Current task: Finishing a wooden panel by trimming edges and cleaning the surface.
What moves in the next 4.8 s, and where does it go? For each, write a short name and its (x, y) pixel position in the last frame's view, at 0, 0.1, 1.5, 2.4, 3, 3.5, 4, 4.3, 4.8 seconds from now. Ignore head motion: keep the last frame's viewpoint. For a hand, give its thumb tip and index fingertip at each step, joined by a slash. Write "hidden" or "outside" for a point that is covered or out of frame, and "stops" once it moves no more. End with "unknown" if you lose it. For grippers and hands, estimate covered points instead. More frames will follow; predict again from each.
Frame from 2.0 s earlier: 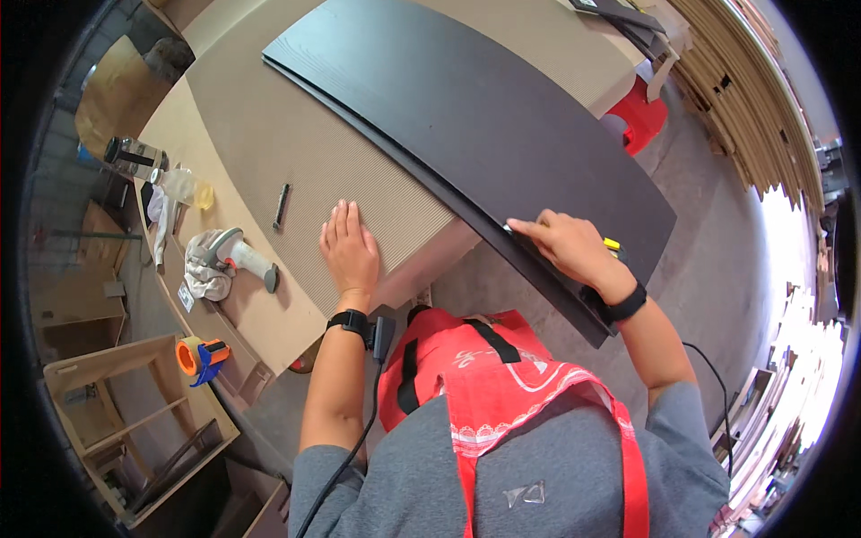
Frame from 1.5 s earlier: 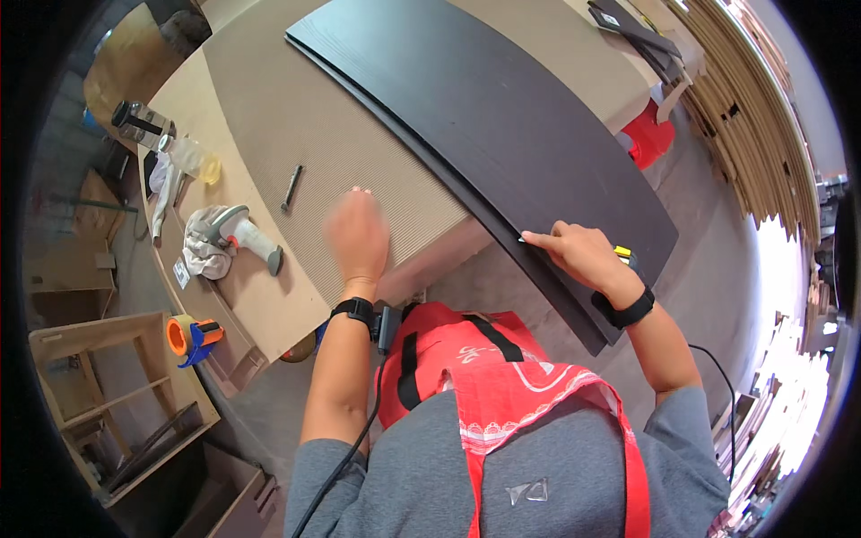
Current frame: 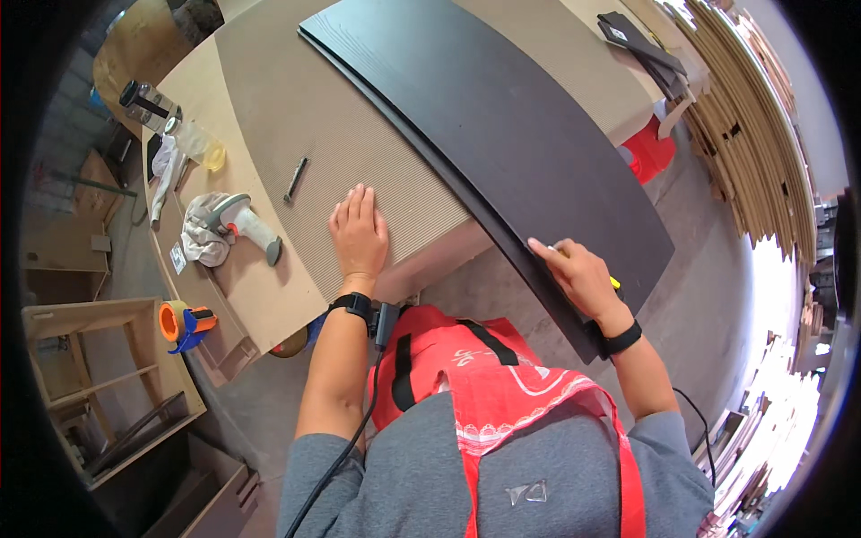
yellow and black utility knife: (613, 284) (612, 279) (635, 277) (623, 285) (642, 299) (630, 297) (634, 300) (647, 315) (632, 305)
right hand: (554, 268)/(533, 247) (551, 263)/(530, 242) (574, 275)/(548, 261) (562, 274)/(542, 255) (582, 294)/(559, 279) (576, 292)/(553, 278) (574, 291)/(555, 275) (588, 306)/(568, 292) (579, 298)/(558, 281)

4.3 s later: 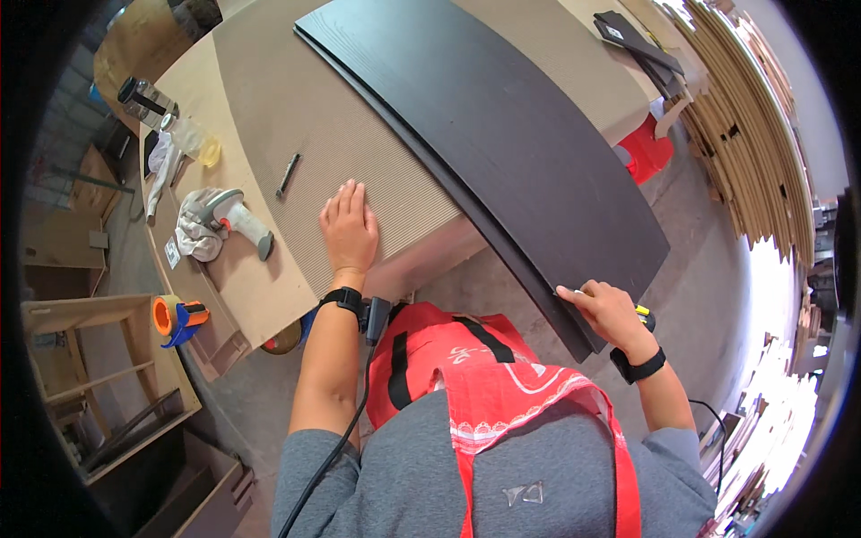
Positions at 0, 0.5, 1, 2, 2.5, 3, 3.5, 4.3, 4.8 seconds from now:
yellow and black utility knife: (642, 313) (627, 303) (627, 307) (630, 312) (635, 314) (647, 330) (641, 335) (650, 349) (637, 352)
right hand: (582, 305)/(562, 290) (572, 296)/(551, 278) (566, 294)/(550, 277) (574, 304)/(556, 293) (576, 302)/(559, 289) (588, 324)/(570, 311) (586, 323)/(572, 307) (597, 340)/(582, 325) (586, 335)/(574, 316)

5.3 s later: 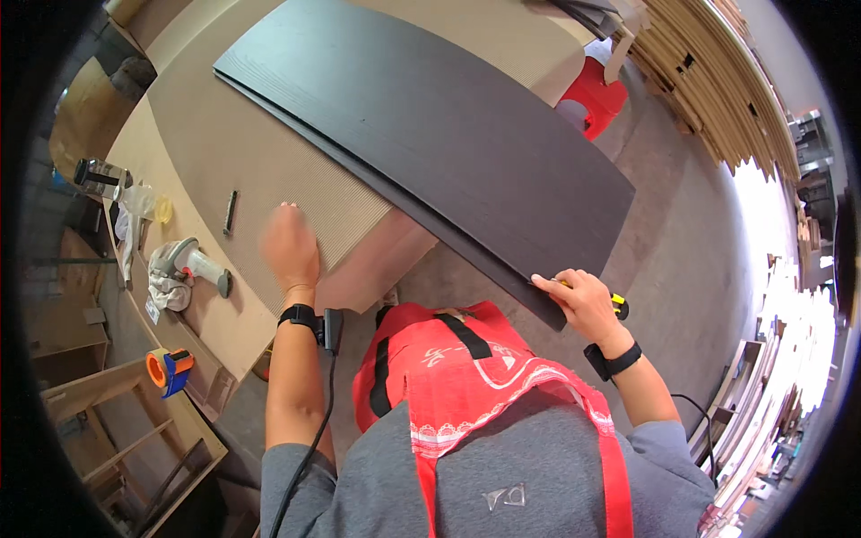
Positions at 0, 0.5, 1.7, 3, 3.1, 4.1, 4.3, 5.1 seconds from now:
yellow and black utility knife: (616, 303) (617, 302) (634, 306) (633, 315) (634, 316) (633, 314) (644, 317) (638, 325)
right hand: (559, 295)/(540, 278) (556, 295)/(537, 280) (571, 308)/(552, 298) (575, 310)/(562, 298) (577, 311)/(563, 299) (574, 310)/(560, 298) (585, 316)/(572, 307) (586, 322)/(574, 312)

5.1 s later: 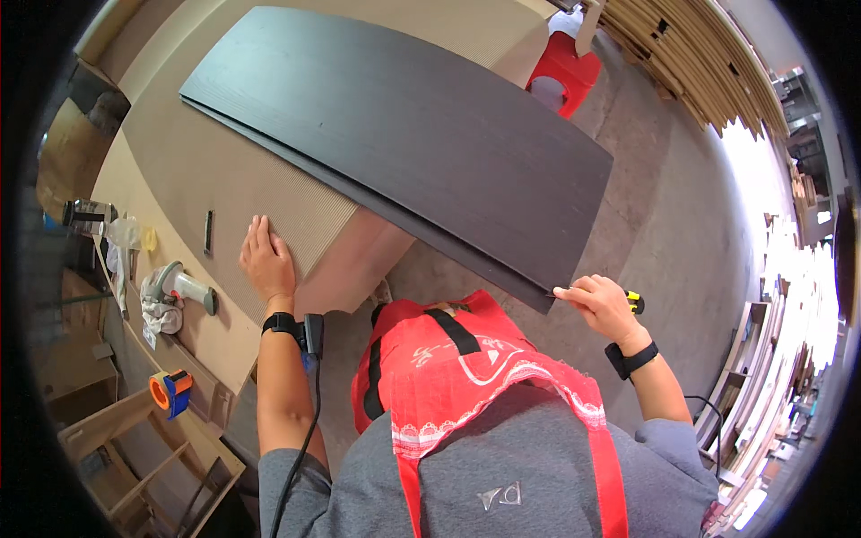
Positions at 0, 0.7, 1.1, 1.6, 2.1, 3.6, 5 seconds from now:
yellow and black utility knife: (631, 300) (644, 302) (635, 291) (642, 303) (637, 321) (564, 305) hidden
left hand: (275, 234)/(264, 215) (274, 235)/(263, 216) (274, 235)/(263, 216) (274, 236)/(264, 216) (274, 236)/(264, 216) (283, 241)/(271, 219) (288, 193)/(276, 170)
right hand: (577, 302)/(562, 294) (586, 307)/(571, 298) (569, 296)/(556, 289) (581, 303)/(566, 291) (586, 313)/(576, 300) (549, 301)/(550, 275) (369, 190)/(379, 201)

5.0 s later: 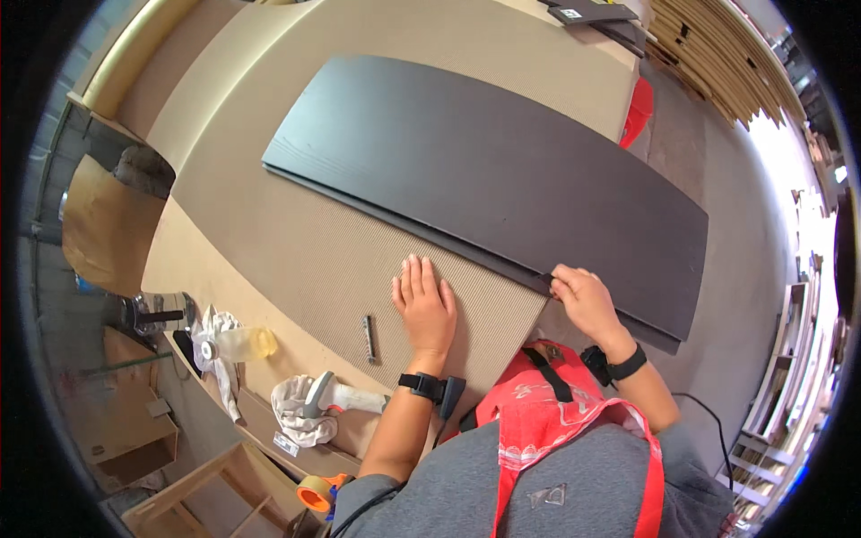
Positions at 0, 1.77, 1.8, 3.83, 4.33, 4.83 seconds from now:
yellow and black utility knife: hidden (555, 200) (555, 200) (581, 211) (574, 199) (583, 192)
right hand: (553, 282)/(558, 289) (483, 235)/(497, 237) (485, 237)/(500, 239) (498, 233)/(514, 236) (487, 224)/(504, 232) (501, 231)/(518, 231)

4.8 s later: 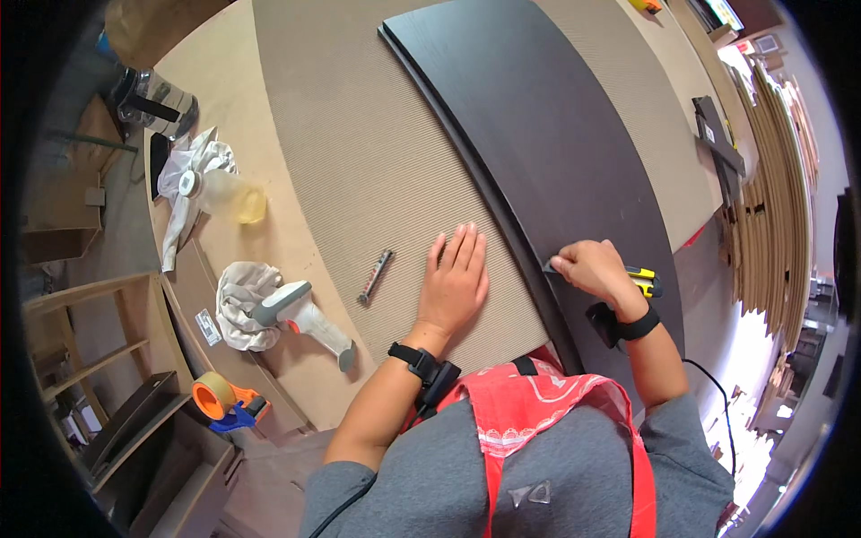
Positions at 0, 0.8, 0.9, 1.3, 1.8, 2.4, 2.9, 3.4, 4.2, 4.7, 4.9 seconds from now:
yellow and black utility knife: (639, 281) (648, 283) (636, 281) (646, 311) (633, 307) (634, 311) (635, 316) (635, 316) (633, 324) (638, 339) (632, 334)
right hand: (555, 257)/(563, 266) (561, 265)/(574, 282) (553, 252)/(564, 268) (566, 287)/(575, 297) (560, 279)/(568, 287) (560, 285)/(568, 293) (561, 276)/(567, 294) (559, 277)/(564, 289) (568, 297)/(576, 307) (568, 314)/(577, 322) (566, 293)/(573, 305)

